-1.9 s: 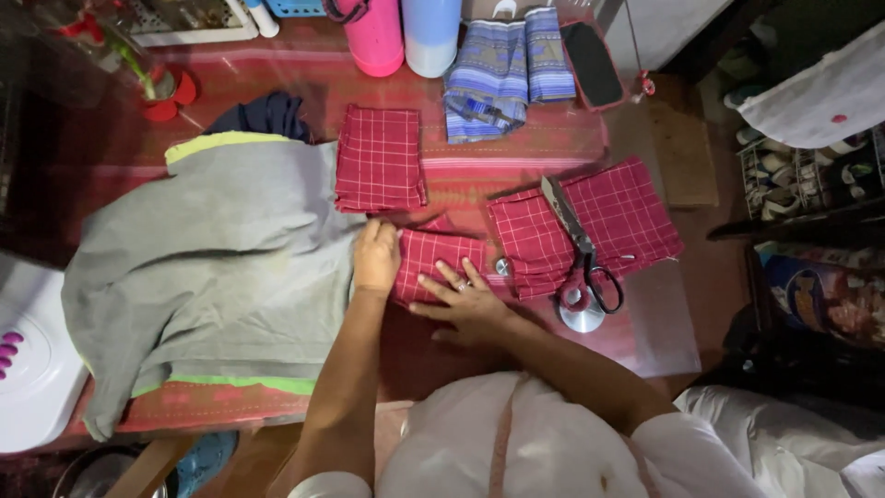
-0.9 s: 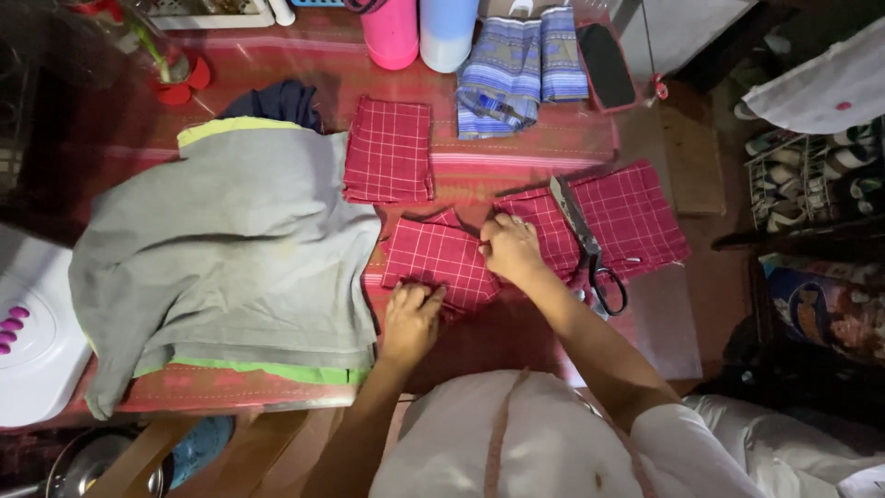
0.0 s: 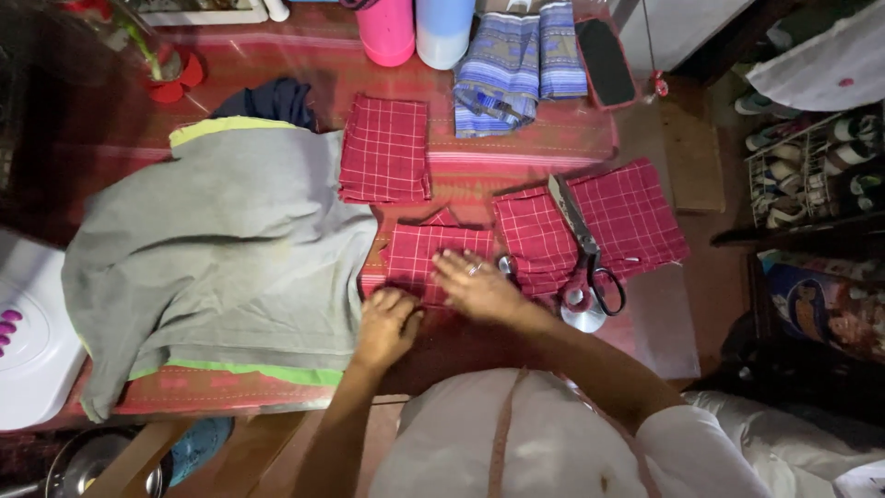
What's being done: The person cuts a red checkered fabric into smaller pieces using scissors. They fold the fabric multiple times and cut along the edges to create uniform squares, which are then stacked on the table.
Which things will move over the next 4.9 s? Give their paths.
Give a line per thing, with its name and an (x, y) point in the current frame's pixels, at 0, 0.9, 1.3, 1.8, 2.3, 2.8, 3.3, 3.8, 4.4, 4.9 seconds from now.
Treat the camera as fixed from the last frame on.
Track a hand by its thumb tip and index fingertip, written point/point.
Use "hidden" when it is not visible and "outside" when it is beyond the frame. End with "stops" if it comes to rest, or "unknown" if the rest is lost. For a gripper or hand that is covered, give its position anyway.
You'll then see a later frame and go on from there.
left hand: (420, 314)/(419, 305) (401, 316)/(404, 306) (369, 309)/(371, 300) (377, 306)/(378, 298) (382, 308)/(381, 296) (409, 300)/(406, 281) (410, 303)/(401, 284) (403, 296)/(396, 282) (420, 303)/(430, 299) (395, 273)/(403, 249)
right hand: (441, 302)/(432, 277) (421, 308)/(402, 270) (411, 303)/(407, 258) (415, 304)/(401, 264) (414, 314)/(401, 266) (409, 290)/(401, 255) (425, 317)/(406, 295) (462, 308)/(453, 281) (446, 244)/(442, 226) (471, 261)/(477, 252)

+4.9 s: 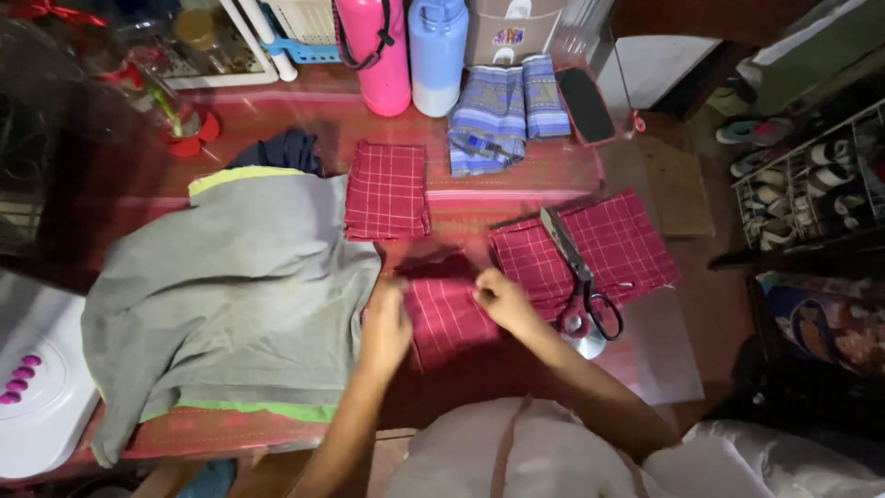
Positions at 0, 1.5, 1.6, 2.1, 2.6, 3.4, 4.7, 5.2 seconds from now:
small folded red checkered fabric piece: (447, 307) (397, 190) (394, 192) (401, 195) stops
large scissors with red and black handles: (579, 271) (579, 271) (580, 272) (582, 276) (587, 279) (616, 296) (661, 367) (657, 366)
left hand: (399, 307)/(406, 284) (419, 206)/(410, 178) (413, 207)/(400, 182) (377, 208)/(348, 193) (381, 210)/(379, 190) (551, 305)/(549, 272) (569, 290)/(581, 279) (579, 292)/(583, 278)
right hand: (472, 294)/(477, 285) (472, 205)/(472, 182) (511, 230)/(509, 215) (570, 334)/(583, 313) (568, 328)/(589, 304) (615, 326)/(616, 325) (660, 400)/(658, 399) (662, 397)/(659, 395)

